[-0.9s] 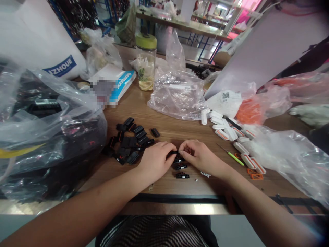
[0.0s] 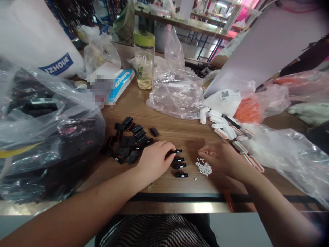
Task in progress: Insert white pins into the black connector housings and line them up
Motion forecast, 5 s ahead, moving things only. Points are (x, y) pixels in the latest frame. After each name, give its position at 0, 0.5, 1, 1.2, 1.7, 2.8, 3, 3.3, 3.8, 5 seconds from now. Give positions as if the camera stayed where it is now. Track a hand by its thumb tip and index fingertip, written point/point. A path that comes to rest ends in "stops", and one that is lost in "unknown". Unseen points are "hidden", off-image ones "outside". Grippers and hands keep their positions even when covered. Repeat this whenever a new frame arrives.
black connector housing: hidden hidden hidden hidden hidden hidden hidden (194, 114) (176, 139) (171, 147)
small white pin: hidden hidden hidden (198, 152) (183, 151) (178, 152) (178, 152) (178, 152) (178, 153) hidden
left hand: (173, 154)/(174, 152) (173, 154)/(174, 152) (173, 154)/(174, 152) (173, 154)/(174, 152) (172, 154)/(174, 152) (172, 155)/(174, 152) (172, 155)/(174, 153) (172, 155)/(174, 153) (171, 148)/(175, 138) (171, 149)/(173, 146)
right hand: (200, 153)/(203, 161) (202, 158)/(203, 164) (203, 154)/(200, 157) (201, 153)/(199, 154) (187, 151)/(186, 154) (183, 149)/(180, 150) (196, 126)/(191, 126) (197, 117)/(192, 116) (179, 143)/(174, 124) (207, 159)/(208, 165)

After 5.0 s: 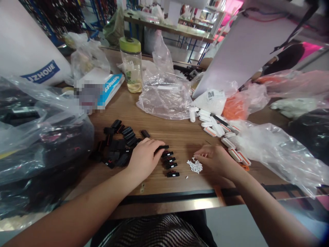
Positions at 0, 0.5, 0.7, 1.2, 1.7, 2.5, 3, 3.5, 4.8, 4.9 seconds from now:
small white pin: hidden (194, 159) (185, 149) (167, 147) (167, 146) (167, 147) (167, 147) (167, 147) hidden hidden
right hand: (198, 156)/(199, 163) (196, 157)/(198, 163) (188, 149)/(187, 152) (169, 146)/(169, 149) (169, 146)/(169, 149) (184, 145)/(181, 147) (192, 156)/(197, 162) (194, 154)/(194, 159) (168, 146)/(168, 149) (168, 146)/(168, 149)

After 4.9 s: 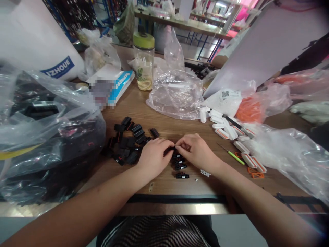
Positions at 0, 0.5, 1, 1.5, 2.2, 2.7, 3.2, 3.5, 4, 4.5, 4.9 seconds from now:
green-handled pick tool: (234, 156) (234, 156) hidden hidden (224, 145) (207, 134) (204, 143) (200, 144) stops
right hand: (177, 146)/(178, 149) (177, 146)/(176, 150) (195, 145)/(192, 144) (229, 155)/(228, 155) (216, 145)/(216, 144) (199, 135)/(198, 130) (201, 131)/(197, 144) (197, 133)/(194, 145) stops

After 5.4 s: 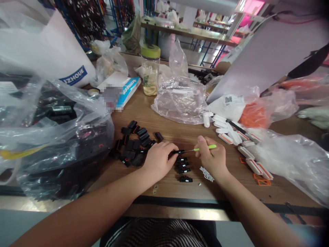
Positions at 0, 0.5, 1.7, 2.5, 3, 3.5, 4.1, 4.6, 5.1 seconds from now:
green-handled pick tool: (202, 148) (207, 149) (205, 154) (206, 156) (204, 159) (216, 158) (209, 161) (207, 162) (211, 163)
black connector housing: (181, 159) (181, 159) (181, 158) (181, 158) (181, 158) (182, 152) stops
left hand: (176, 154)/(177, 152) (175, 153)/(177, 150) (179, 161)/(181, 158) (178, 160)/(181, 158) (178, 161)/(181, 158) (181, 165)/(180, 161) (181, 166)/(183, 164) stops
right hand: (199, 138)/(196, 152) (201, 139)/(197, 150) (199, 143)/(197, 156) (202, 144)/(198, 158) (195, 149)/(195, 163) (206, 146)/(205, 161) (201, 149)/(199, 164) (200, 151)/(198, 165) (205, 150)/(201, 164)

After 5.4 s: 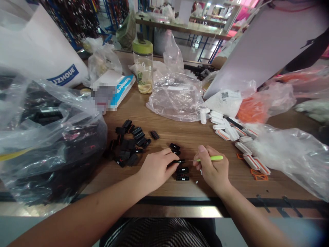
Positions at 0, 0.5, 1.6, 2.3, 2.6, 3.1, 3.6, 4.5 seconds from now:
green-handled pick tool: (205, 159) (204, 161) (208, 160) (206, 163) (206, 163) (211, 162) (208, 163) (217, 164)
black connector housing: (179, 161) (179, 161) (174, 152) stops
black connector housing: (182, 169) (182, 169) (182, 169) (180, 165) (180, 164) (180, 164) (180, 163) (173, 157)
left hand: (177, 164)/(179, 162) (177, 164)/(179, 162) (180, 171)/(180, 169) (177, 167)/(178, 166) (177, 168)/(178, 166) (177, 167)/(177, 166) (177, 167)/(177, 166) (170, 161)/(170, 159)
right hand: (199, 148)/(196, 162) (196, 150)/(195, 163) (200, 150)/(200, 164) (198, 152)/(197, 166) (199, 152)/(196, 165) (202, 151)/(199, 165) (200, 152)/(197, 165) (210, 151)/(203, 166)

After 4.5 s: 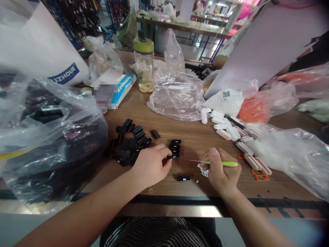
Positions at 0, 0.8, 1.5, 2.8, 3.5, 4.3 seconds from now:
green-handled pick tool: (218, 163) (207, 167) (203, 173) (208, 179) (207, 182) (225, 156)
black connector housing: (183, 178) (179, 168) (179, 168) (181, 168) (181, 170) (183, 168)
left hand: (170, 160)/(171, 159) (177, 170)/(179, 171) (177, 171)/(179, 170) (179, 170)/(183, 169) (178, 170)/(182, 172) (179, 173)/(182, 171)
right hand: (211, 150)/(204, 166) (198, 156)/(196, 170) (193, 163)/(193, 177) (195, 166)/(195, 180) (195, 168)/(196, 182) (215, 153)/(214, 154)

